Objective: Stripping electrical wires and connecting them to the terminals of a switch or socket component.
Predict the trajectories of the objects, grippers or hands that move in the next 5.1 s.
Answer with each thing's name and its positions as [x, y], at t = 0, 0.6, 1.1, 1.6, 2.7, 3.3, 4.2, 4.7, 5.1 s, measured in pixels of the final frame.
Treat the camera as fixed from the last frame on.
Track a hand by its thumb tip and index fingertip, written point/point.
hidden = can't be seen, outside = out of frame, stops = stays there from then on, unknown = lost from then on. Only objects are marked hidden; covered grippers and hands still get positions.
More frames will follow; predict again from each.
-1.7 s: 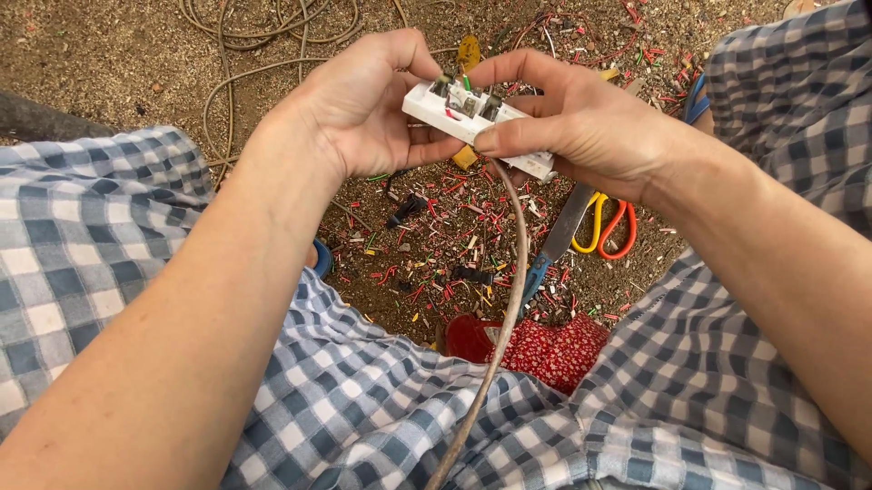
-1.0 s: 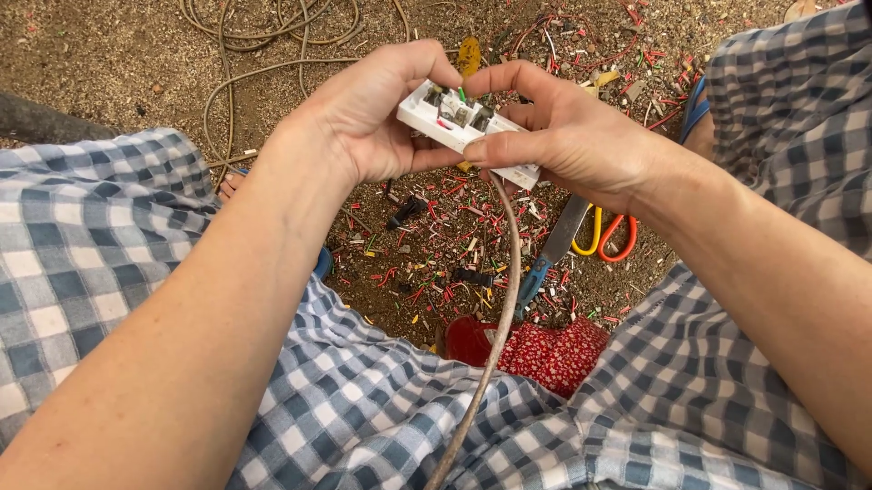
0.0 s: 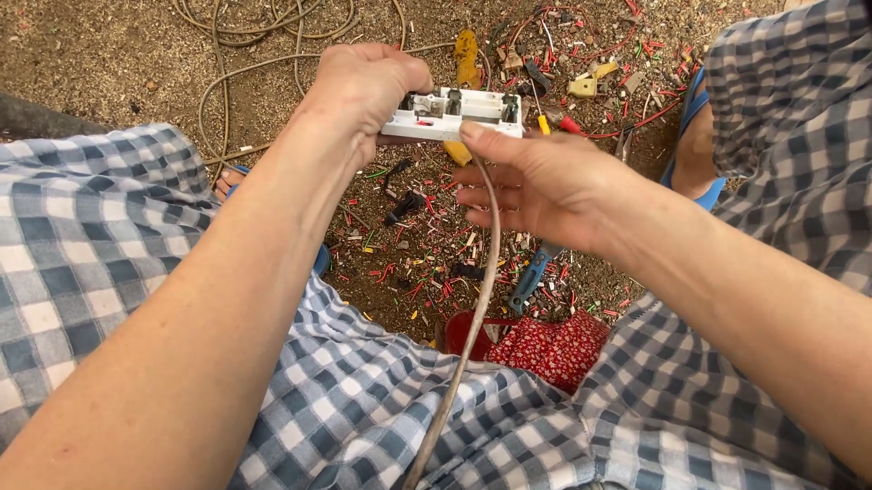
white knife switch base: [452, 116] [451, 61] [465, 63] [461, 81] [475, 94] [486, 98] [497, 106] [489, 83] [485, 79]
grey electrical cable: [481, 310] [539, 294] [568, 284] [552, 289] [576, 298] [584, 300] [619, 296] [602, 296] [591, 295]
left hand: [420, 83]/[422, 77] [396, 52]/[403, 57] [404, 63]/[414, 65] [411, 79]/[423, 79] [435, 80]/[440, 87] [444, 80]/[447, 92] [454, 94]/[469, 99] [441, 92]/[452, 95] [431, 92]/[443, 94]
right hand: [471, 140]/[466, 146] [520, 117]/[508, 115] [518, 112]/[504, 113] [516, 75]/[519, 64] [512, 95]/[518, 95] [521, 84]/[527, 80] [528, 55]/[529, 62] [516, 56]/[520, 53] [513, 75]/[518, 61]

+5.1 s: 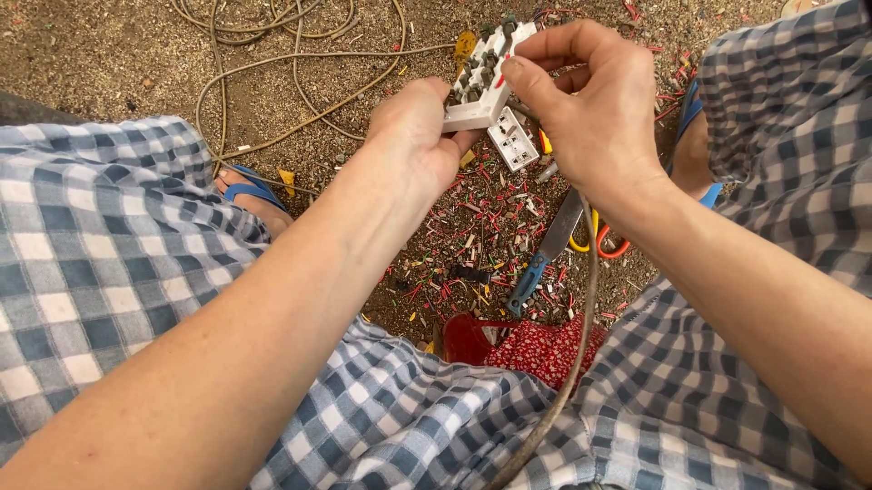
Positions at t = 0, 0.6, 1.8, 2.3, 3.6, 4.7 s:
grey electrical cable: [591, 293] [583, 297] [532, 304] [529, 308] [557, 304] [560, 304]
left hand: [434, 89]/[445, 92] [433, 98]/[446, 105] [439, 76]/[444, 66] [441, 71]/[444, 61] [428, 88]/[437, 86] [430, 90]/[438, 87]
right hand: [517, 72]/[521, 59] [514, 80]/[511, 86] [506, 85]/[504, 100] [506, 88]/[504, 98] [499, 90]/[496, 104] [496, 110]/[503, 109]

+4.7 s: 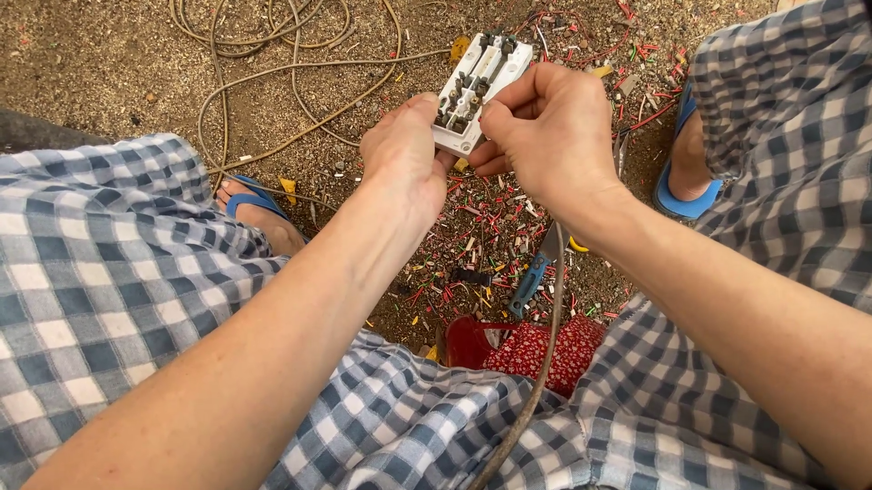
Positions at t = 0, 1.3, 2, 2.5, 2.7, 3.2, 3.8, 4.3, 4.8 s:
white knife switch base: [480, 90] [485, 74] [484, 63] [492, 68] [493, 63] [502, 63] [490, 69] [495, 74] [494, 62]
grey electrical cable: [557, 310] [549, 316] [537, 302] [535, 305] [533, 305] [549, 308] [558, 308] [549, 312] [546, 308]
left hand: [424, 100]/[432, 97] [437, 74]/[441, 71] [429, 72]/[436, 68] [442, 74]/[445, 64] [445, 72]/[447, 58] [448, 65]/[451, 53] [433, 71]/[442, 69] [438, 69]/[446, 68] [439, 56]/[445, 54]
right hand: [489, 119]/[496, 118] [501, 104]/[504, 102] [498, 93]/[498, 90] [499, 100]/[503, 101] [509, 93]/[510, 89] [512, 89]/[506, 87] [509, 89]/[496, 93] [503, 98]/[497, 93] [505, 90]/[495, 88]

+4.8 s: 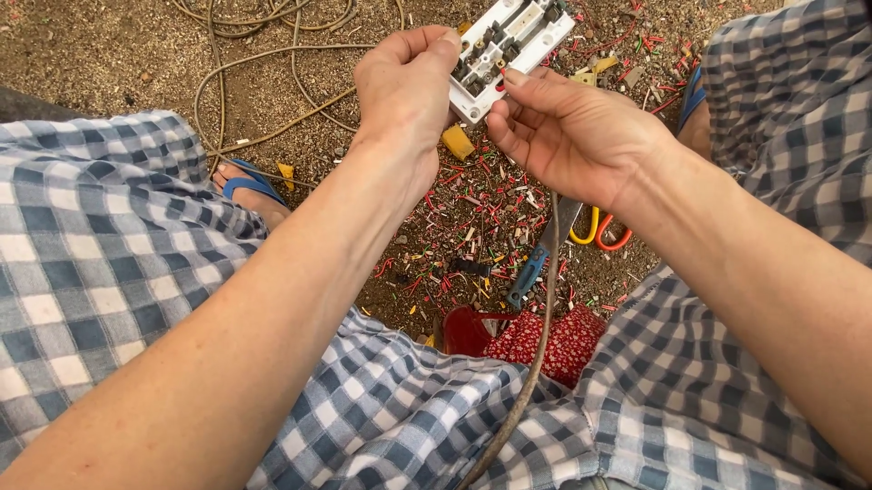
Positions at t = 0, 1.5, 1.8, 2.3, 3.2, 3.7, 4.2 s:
white knife switch base: [504, 49] [506, 62] [509, 55] [505, 66] [515, 68] [494, 41] [462, 65]
grey electrical cable: [549, 302] [544, 303] [534, 305] [533, 305] [525, 311] [520, 276] [483, 198]
left hand: [447, 42]/[454, 40] [445, 47]/[454, 47] [453, 37]/[465, 44] [450, 48]/[460, 45] [459, 39]/[468, 29] [448, 11]/[453, 6] [424, 51]/[425, 47]
right hand: [514, 78]/[504, 76] [545, 51]/[516, 64] [551, 47]/[518, 56] [537, 74]/[515, 85] [544, 66]/[523, 78] [567, 43]/[524, 62] [635, 12]/[600, 30]

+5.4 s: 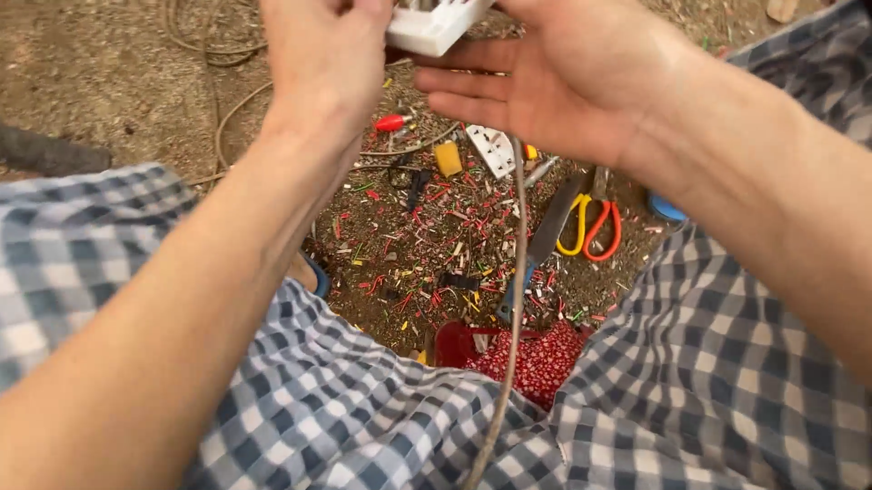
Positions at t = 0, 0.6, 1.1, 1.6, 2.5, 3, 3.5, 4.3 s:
white knife switch base: [439, 19] [479, 33] [492, 45] [481, 34] [489, 45] [490, 40] [496, 38] [467, 59]
grey electrical cable: [519, 279] [496, 285] [494, 282] [489, 272] [487, 283] [473, 278] [473, 279] [495, 296]
left hand: outside outside/[417, 5] outside/[433, 22] outside/[424, 8] [439, 14]/[444, 30] outside/[449, 16] [444, 8]/[450, 21] [434, 58]/[446, 69]
right hand: outside/[426, 5] outside/[474, 14] [521, 5]/[484, 22] [515, 15]/[485, 23] [526, 41]/[496, 67] [527, 37]/[509, 39] [537, 39]/[505, 48] [507, 59]/[484, 69]

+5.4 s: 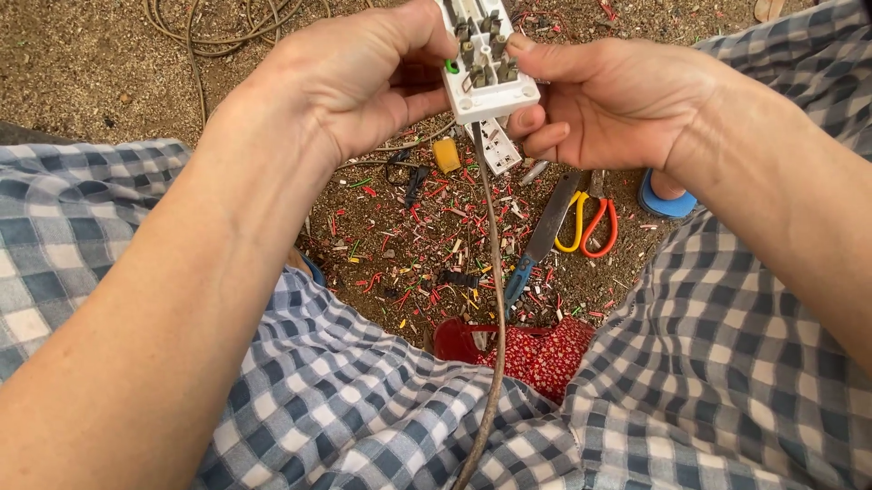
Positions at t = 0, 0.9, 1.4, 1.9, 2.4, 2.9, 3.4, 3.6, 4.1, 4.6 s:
left hand: [439, 48]/[452, 39] [449, 63]/[455, 50] [450, 68]/[452, 49] [446, 60]/[451, 50] [448, 63]/[454, 50] [449, 64]/[457, 43] [448, 75]/[463, 49] [445, 76]/[461, 50] [447, 68]/[454, 46] [455, 46]/[461, 48]

